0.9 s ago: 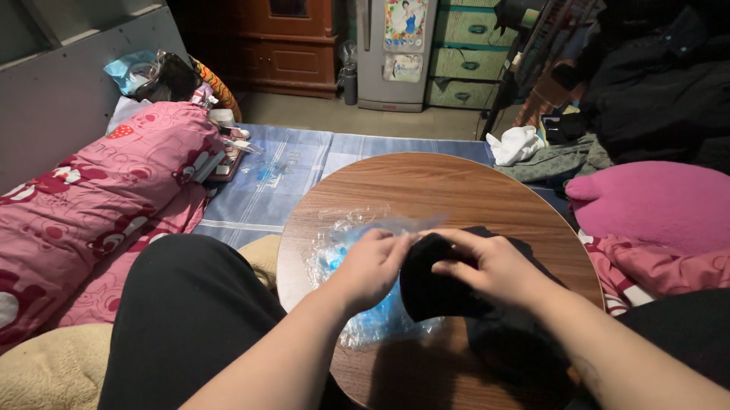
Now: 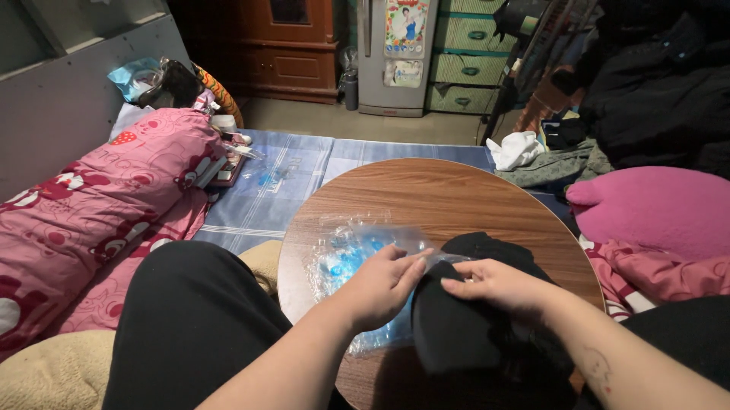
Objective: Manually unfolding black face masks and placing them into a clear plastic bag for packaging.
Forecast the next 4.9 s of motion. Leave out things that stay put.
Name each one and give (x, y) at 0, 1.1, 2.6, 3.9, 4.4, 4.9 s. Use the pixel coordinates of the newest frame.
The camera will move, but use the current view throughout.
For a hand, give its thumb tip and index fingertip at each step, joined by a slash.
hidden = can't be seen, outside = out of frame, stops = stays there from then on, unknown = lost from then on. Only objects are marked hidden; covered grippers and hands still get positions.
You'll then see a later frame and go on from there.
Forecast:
black face mask: (454, 319) (465, 283) (459, 263) (410, 237) (438, 245) (442, 286)
clear plastic bag: (413, 268) (439, 272) (473, 268) (423, 226) (450, 232) (439, 265)
left hand: (423, 262)/(433, 253) (430, 262)/(442, 255) (427, 242)/(433, 241) (386, 218)/(388, 225) (428, 241)/(417, 239) (425, 235)/(418, 241)
right hand: (447, 283)/(439, 285) (454, 253)/(462, 260) (459, 245)/(461, 249) (490, 220)/(493, 240) (465, 231)/(454, 231) (446, 258)/(450, 244)

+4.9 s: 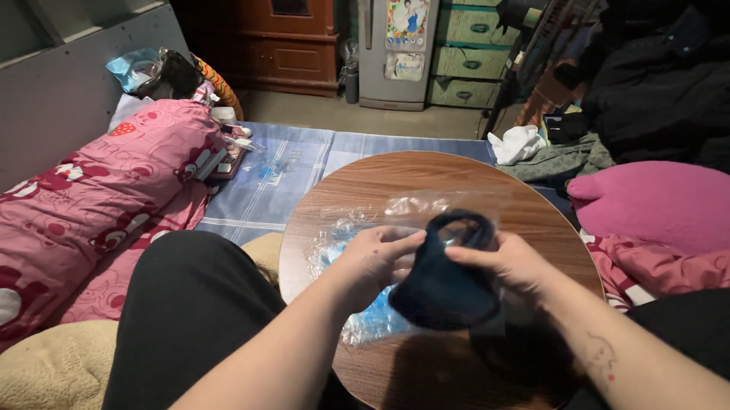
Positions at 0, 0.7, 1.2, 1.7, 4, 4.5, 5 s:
black face mask: (445, 281) (428, 286) (430, 255) (423, 257) hidden hidden hidden
clear plastic bag: (443, 260) (426, 265) (420, 235) (429, 257) hidden hidden hidden
left hand: (429, 229)/(421, 235) (416, 231)/(411, 240) (385, 211)/(392, 219) (362, 216)/(374, 221) (349, 244)/(373, 237) (351, 245)/(376, 240) (360, 247)/(379, 241)
right hand: (449, 252)/(453, 239) (488, 203)/(470, 207) (528, 199)/(479, 222) (453, 249)/(434, 256) unknown

